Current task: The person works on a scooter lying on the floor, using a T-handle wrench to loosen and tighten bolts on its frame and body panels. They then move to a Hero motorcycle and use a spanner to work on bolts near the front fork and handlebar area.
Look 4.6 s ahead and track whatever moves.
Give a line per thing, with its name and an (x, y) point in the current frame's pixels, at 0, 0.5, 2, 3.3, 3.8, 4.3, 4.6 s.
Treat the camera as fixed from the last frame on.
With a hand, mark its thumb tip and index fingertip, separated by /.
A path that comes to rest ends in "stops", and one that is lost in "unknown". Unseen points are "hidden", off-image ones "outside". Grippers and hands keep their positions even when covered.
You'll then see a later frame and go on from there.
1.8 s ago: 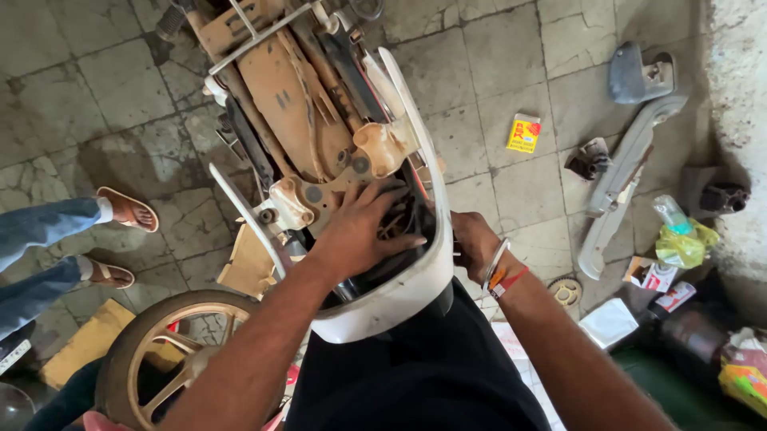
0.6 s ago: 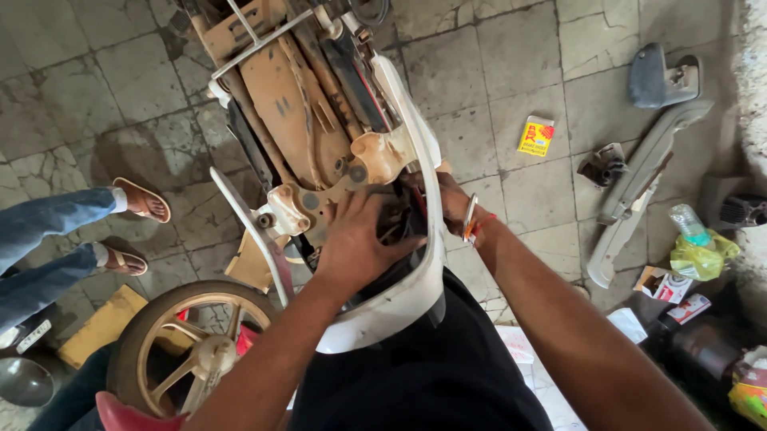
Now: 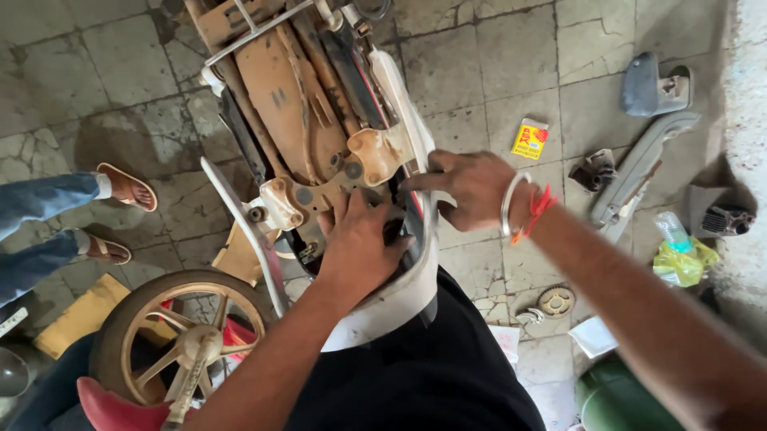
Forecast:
left hand: (408, 245)/(394, 214) (411, 242)/(404, 217) (399, 234)/(392, 214) (407, 228)/(372, 192) (408, 231)/(380, 197) (406, 238)/(382, 198) (405, 237)/(374, 196)
right hand: (442, 204)/(402, 178) (438, 194)/(392, 173) (434, 207)/(397, 185) (417, 171)/(399, 170) (418, 178)/(409, 170) (415, 188)/(404, 164) (416, 189)/(406, 167)

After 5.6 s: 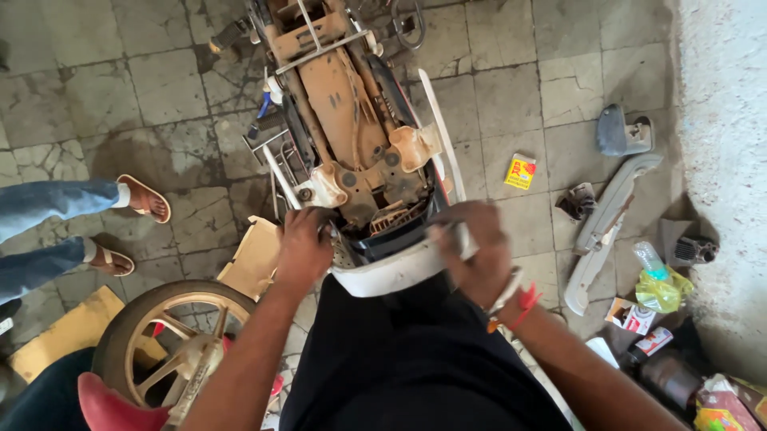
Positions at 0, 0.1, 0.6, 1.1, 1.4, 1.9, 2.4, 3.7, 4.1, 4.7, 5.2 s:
steel T-handle socket wrench: (268, 141) (268, 141) (268, 141) (268, 141) (268, 141) (268, 141) (268, 141) (301, 111) (285, 105) (169, 78) outside
left hand: (327, 229)/(327, 215) (323, 234)/(329, 219) (309, 237)/(309, 222) (121, 264)/(130, 249) (87, 283)/(85, 273) (67, 178)/(75, 172) outside unknown
right hand: (437, 229)/(440, 221) (381, 257)/(389, 247) (294, 273)/(329, 272) (248, 253)/(268, 251) (242, 240)/(261, 240) (301, 235)/(321, 214) (355, 221)/(370, 237) (286, 105)/(287, 107) (267, 100)/(282, 105) (153, 65)/(161, 66) outside

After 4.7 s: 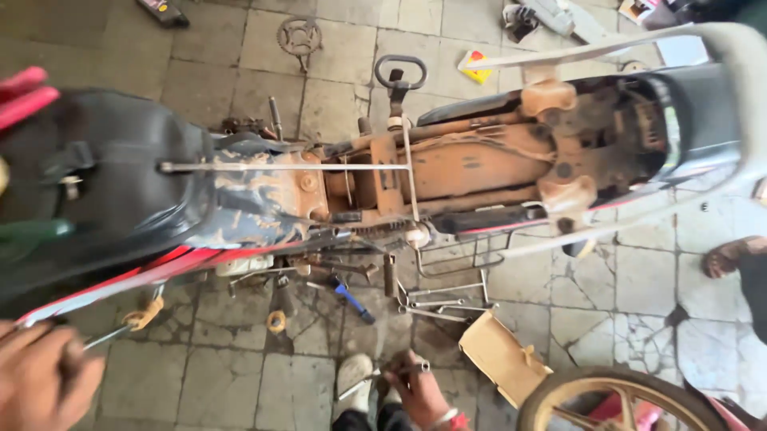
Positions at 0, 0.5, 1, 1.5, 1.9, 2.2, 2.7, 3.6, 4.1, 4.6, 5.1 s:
steel T-handle socket wrench: (393, 371) (375, 322) (375, 318) (479, 301) (508, 248) (517, 236) (515, 236) (509, 220) (498, 225) (474, 210) (480, 196)
left hand: (56, 345)/(37, 354) (34, 404)/outside outside/(295, 415) (562, 334)/(535, 360) (680, 236)/(625, 249) (703, 210)/(658, 214) (687, 211)/(650, 206) (665, 105)/(658, 110) (512, 224)/(540, 179) (549, 160)/(540, 153) (579, 139)/(562, 147)
right hand: (390, 379)/(392, 370) (426, 349)/(426, 338) (414, 310)/(396, 313) (604, 234)/(591, 257) (646, 183)/(630, 196) (659, 169)/(642, 181) (662, 170)/(648, 185) (660, 159)/(647, 179) (650, 162)/(635, 184) (608, 177)/(587, 166) (609, 176)/(582, 161)

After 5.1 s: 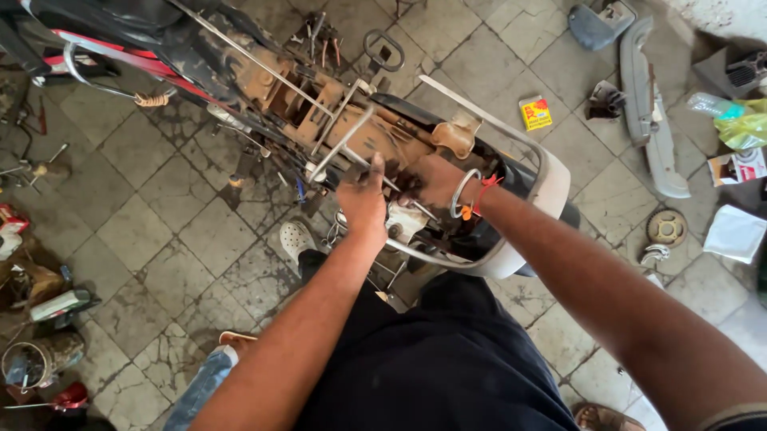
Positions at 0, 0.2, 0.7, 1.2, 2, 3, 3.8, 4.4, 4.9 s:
steel T-handle socket wrench: (383, 178) (386, 180) (388, 183) (390, 181) (396, 177) (425, 144) (487, 103) (506, 98) (510, 106)
left hand: (378, 158)/(376, 159) (384, 166)/(384, 162) (386, 168)/(381, 163) (390, 170)/(382, 171) (386, 163)/(387, 162) (452, 235)/(441, 224) (452, 223)/(439, 231) (454, 224)/(440, 224) (452, 227)/(436, 224)
right hand: (402, 203)/(406, 187) (400, 196)/(395, 200) (402, 206)/(397, 202) (401, 209)/(408, 198) (399, 198)/(399, 189) (420, 150)/(413, 143) (479, 106)/(473, 100) (500, 102)/(493, 97) (503, 107)/(496, 102)

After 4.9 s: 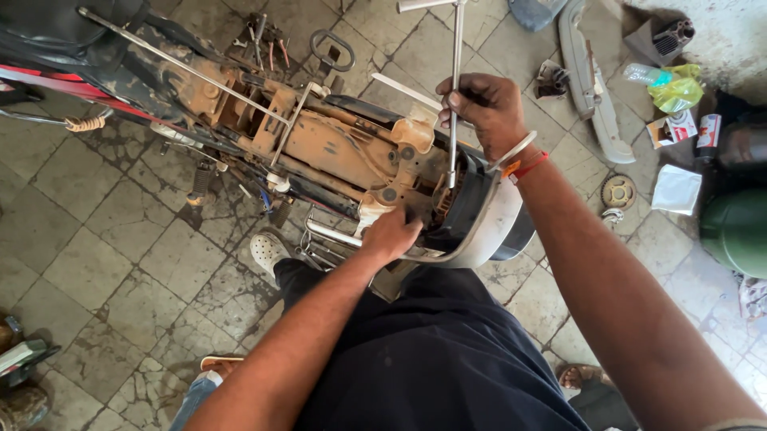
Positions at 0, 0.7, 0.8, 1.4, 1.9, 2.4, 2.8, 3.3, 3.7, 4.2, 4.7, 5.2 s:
steel T-handle socket wrench: (455, 93) (482, 110) (490, 115) (494, 119) (496, 117) (493, 119) (491, 122) (490, 125) (493, 125) (492, 123) (494, 124) (498, 127)
left hand: (419, 220)/(403, 219) (417, 215)/(404, 230) (421, 215)/(404, 229) (421, 223)/(409, 218) (422, 219)/(408, 221) (421, 228)/(406, 213) (420, 217)/(405, 227) (413, 216)/(400, 228) (388, 212)/(395, 229) (420, 231)/(401, 233) (406, 215)/(398, 213) (389, 169)/(367, 166)
right hand: (449, 96)/(442, 91) (479, 112)/(471, 107) (486, 117)/(479, 111) (490, 119)/(483, 113) (490, 119)/(482, 114) (488, 121)/(482, 115) (484, 124)/(479, 118) (484, 125)/(478, 120) (486, 125)/(481, 121) (486, 123)/(481, 119) (488, 125)/(482, 121) (492, 126)/(487, 123)

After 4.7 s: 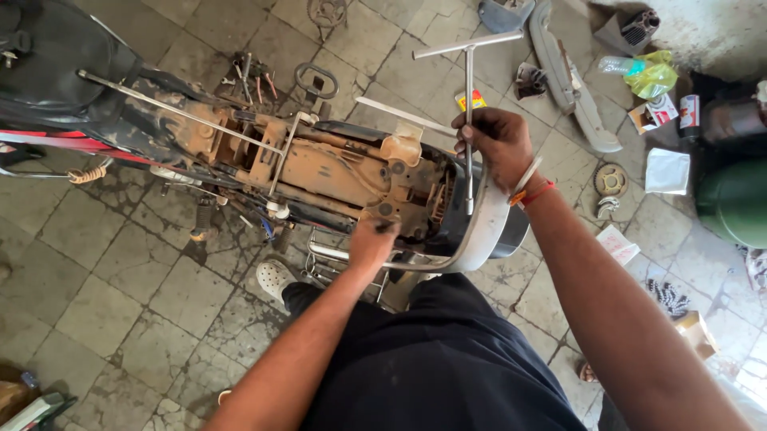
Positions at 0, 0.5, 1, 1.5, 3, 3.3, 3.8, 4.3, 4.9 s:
steel T-handle socket wrench: (469, 127) (472, 129) (472, 128) (470, 126) (381, 139) stops
left hand: (398, 225)/(391, 223) (376, 181)/(355, 182) (332, 184)/(325, 186) (347, 156)/(342, 156) (347, 121)/(327, 118) (324, 130)/(324, 119) (335, 102)/(318, 122) (316, 103)/(315, 125) (310, 124)/(319, 107)
right hand: (462, 128)/(457, 125) (466, 129)/(462, 127) (466, 130)/(461, 126) (465, 126)/(459, 125) (384, 152)/(373, 136) (387, 152)/(374, 136) (383, 148)/(377, 134) (387, 157)/(377, 139) (388, 153)/(377, 135)

